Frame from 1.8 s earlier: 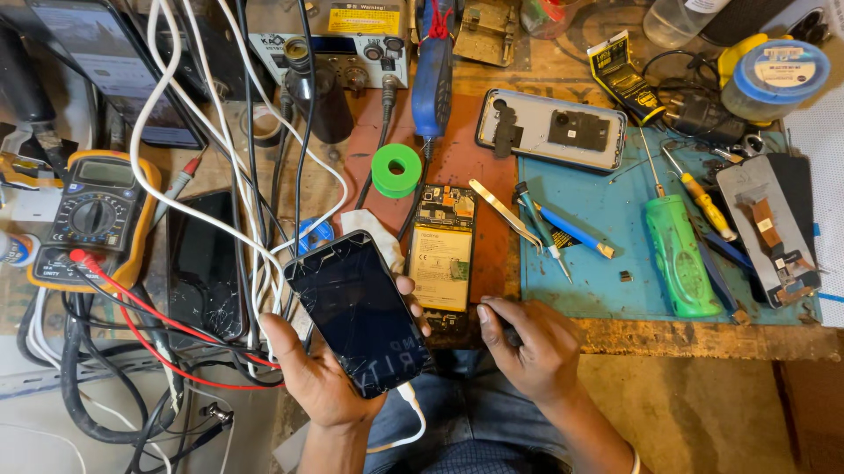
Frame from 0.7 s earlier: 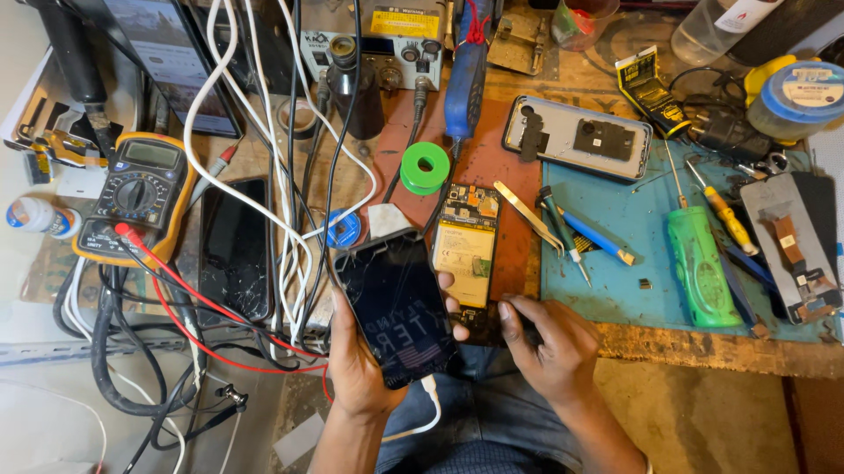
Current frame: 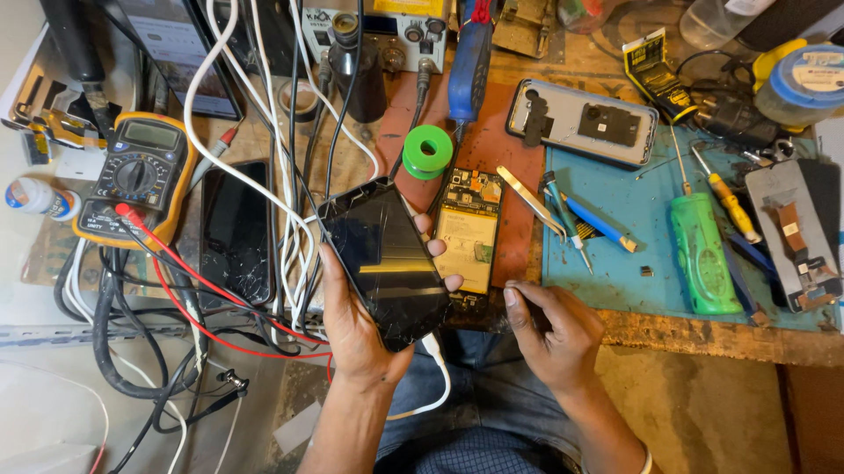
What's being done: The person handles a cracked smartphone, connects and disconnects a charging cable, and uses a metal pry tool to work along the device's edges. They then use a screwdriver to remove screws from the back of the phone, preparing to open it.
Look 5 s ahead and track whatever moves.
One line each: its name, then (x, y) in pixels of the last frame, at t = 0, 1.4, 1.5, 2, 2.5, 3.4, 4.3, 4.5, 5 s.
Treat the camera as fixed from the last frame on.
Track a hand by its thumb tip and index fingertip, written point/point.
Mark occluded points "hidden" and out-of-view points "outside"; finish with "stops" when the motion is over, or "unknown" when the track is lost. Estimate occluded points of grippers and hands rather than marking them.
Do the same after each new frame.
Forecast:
black smartphone with cracked screen: (385, 263) (418, 306) (419, 307) (429, 309) (376, 282) (422, 275) (418, 274) (418, 275) (325, 270)
white charging cable: (446, 382) (435, 415) (436, 416) (443, 438) (416, 414) (458, 390) (459, 388) (460, 400) (430, 359)
left hand: (319, 250)/(396, 213) (357, 277)/(408, 246) (363, 280)/(409, 249) (361, 266)/(437, 239) (306, 258)/(387, 237) (368, 272)/(406, 249) (361, 263)/(394, 245) (356, 267)/(405, 234) (261, 295)/(336, 220)
right hand: (510, 292)/(517, 281) (449, 358)/(358, 320) (455, 383)/(357, 334) (454, 273)/(367, 277) (495, 220)/(470, 219) (460, 310)/(452, 302) (462, 317)/(458, 299) (460, 308)/(457, 285) (406, 360)/(419, 329)

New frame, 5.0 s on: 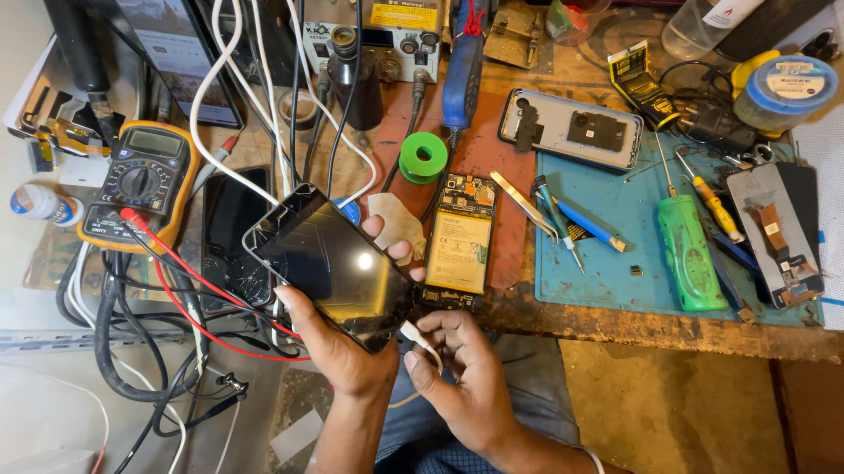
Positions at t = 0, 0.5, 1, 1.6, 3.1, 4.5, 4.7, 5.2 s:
black smartphone with cracked screen: (332, 269) (327, 275) (261, 277) (459, 314) (329, 349) outside outside outside
white charging cable: (433, 355) (434, 351) (422, 360) hidden (388, 342) (363, 335) stops
left hand: (273, 291)/(343, 221) (270, 306)/(333, 228) (197, 324)/(247, 232) (449, 344)/(454, 306) (344, 367)/(289, 265) outside/(26, 437) outside outside
right hand: (410, 357)/(421, 327) (405, 348)/(414, 324) (387, 365)/(392, 328) (495, 307)/(501, 261) (413, 353)/(419, 316) (189, 459)/(160, 361) outside/(118, 430) outside

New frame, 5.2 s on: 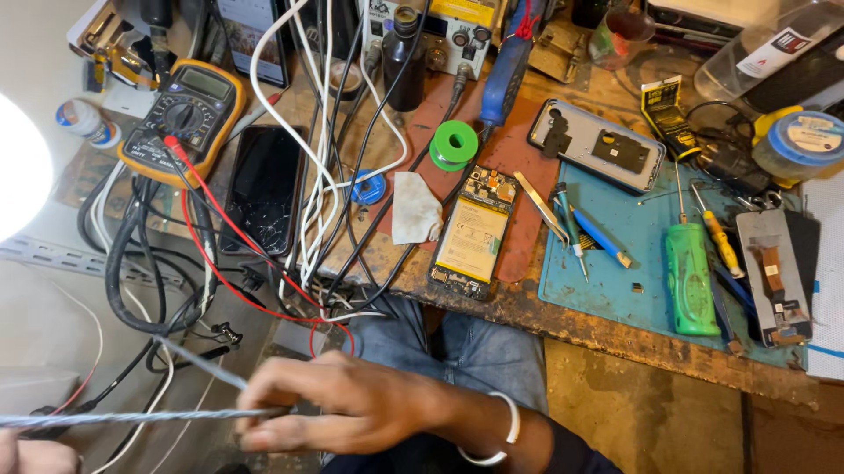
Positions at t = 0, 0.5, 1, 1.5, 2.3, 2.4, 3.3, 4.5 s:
black smartphone with cracked screen: (48, 432) (102, 383) (169, 387) (483, 240) (487, 254) (486, 253) (457, 243) (404, 212)
blue-grey braided charging cable: (165, 416) (286, 358) (405, 350) (475, 252) (429, 323) (430, 323) (394, 348) (381, 289)
left hand: outside/(1, 388) (38, 344)/(64, 298) (133, 362)/(158, 341) (500, 277)/(477, 207) (517, 281)/(464, 180) (518, 278)/(463, 176) (497, 256)/(424, 178) (414, 211)/(382, 166)
right hand: (257, 444)/(256, 425) (495, 434)/(490, 428) (663, 421)/(681, 405) (577, 413)/(606, 412) (552, 323)/(580, 309) (549, 317)/(573, 305) (515, 286)/(526, 268) (472, 259)/(486, 245)

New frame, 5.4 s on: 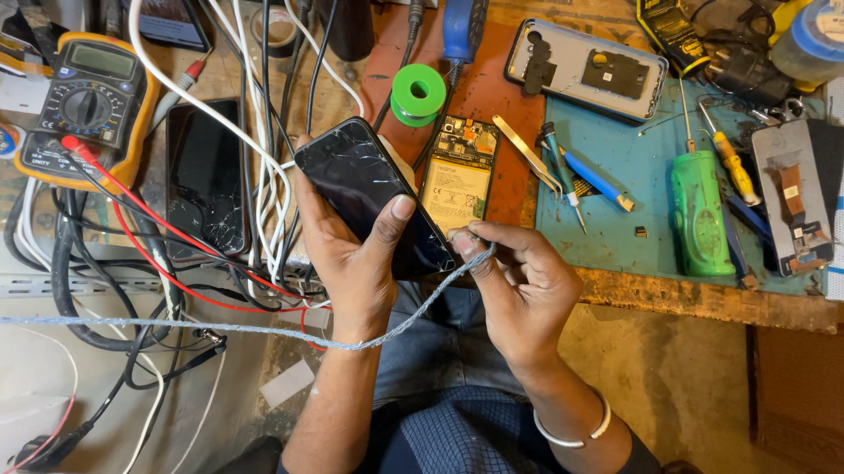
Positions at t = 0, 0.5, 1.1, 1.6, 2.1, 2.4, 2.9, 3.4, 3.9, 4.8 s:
black smartphone with cracked screen: (373, 198) (396, 201) (411, 224) (423, 221) (412, 212) (411, 209) (386, 209) (396, 209) (392, 209) (388, 200)
blue-grey braided charging cable: (353, 345) (357, 351) (216, 349) (66, 347) stops
left hand: (412, 200)/(315, 139) (430, 202)/(332, 140) (446, 225)/(364, 156) (461, 228)/(368, 153) (449, 215)/(357, 140) (450, 210)/(360, 136) (432, 222)/(356, 177) (440, 215)/(370, 155) (436, 217)/(365, 159) (424, 200)/(366, 157)
right hand: (469, 249)/(479, 229) (519, 245)/(533, 232) (527, 290)/(523, 263) (482, 269)/(481, 241) (484, 254)/(473, 230) (476, 251)/(470, 228) (478, 263)/(476, 225) (470, 269)/(470, 226) (469, 271)/(473, 223) (510, 218)/(501, 212)

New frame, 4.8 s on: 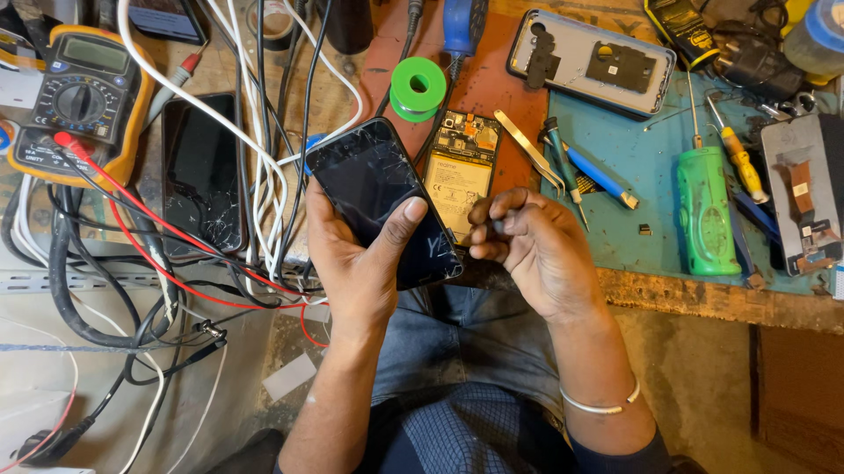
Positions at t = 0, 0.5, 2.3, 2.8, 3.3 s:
black smartphone with cracked screen: (384, 203) (401, 201) (327, 234) (320, 230) (338, 208)
left hand: (421, 203)/(361, 158) (435, 198)/(380, 144) (362, 222)/(307, 170) (354, 217)/(300, 166) (359, 200)/(326, 151)
right hand: (510, 220)/(500, 213) (461, 239)/(455, 222) unknown

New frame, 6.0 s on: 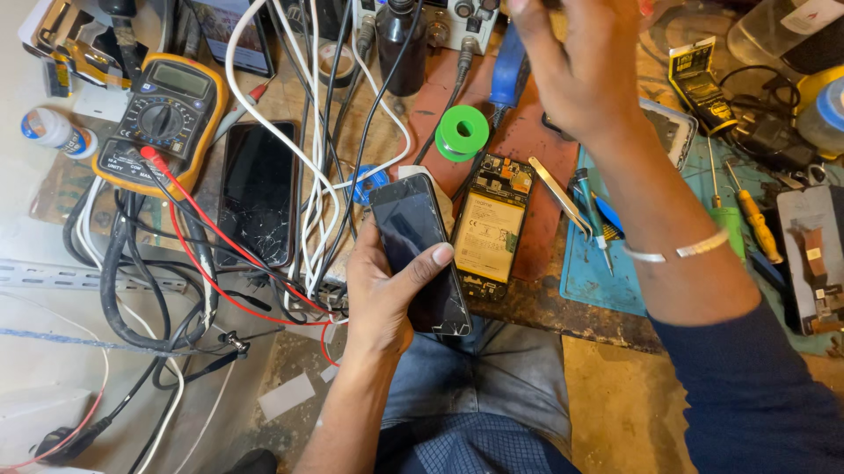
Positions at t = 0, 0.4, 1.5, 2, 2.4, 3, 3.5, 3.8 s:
black smartphone with cracked screen: (421, 255) (429, 239) (463, 261) (479, 277) (506, 304) (533, 326) (558, 397) (512, 340)
left hand: (448, 250)/(415, 199) (458, 239)/(422, 184) (499, 268)/(444, 181) (514, 271)/(465, 190) (540, 307)/(489, 212) (540, 375)/(536, 244) (536, 448)/(576, 317) (540, 404)/(513, 263)
right hand: (544, 14)/(544, 10) (511, 301)/(499, 285) (490, 327)/(504, 280) (503, 320)/(548, 228) (539, 318)/(563, 244) (602, 354)/(589, 321) (594, 361)/(575, 314) (737, 285)/(734, 273)

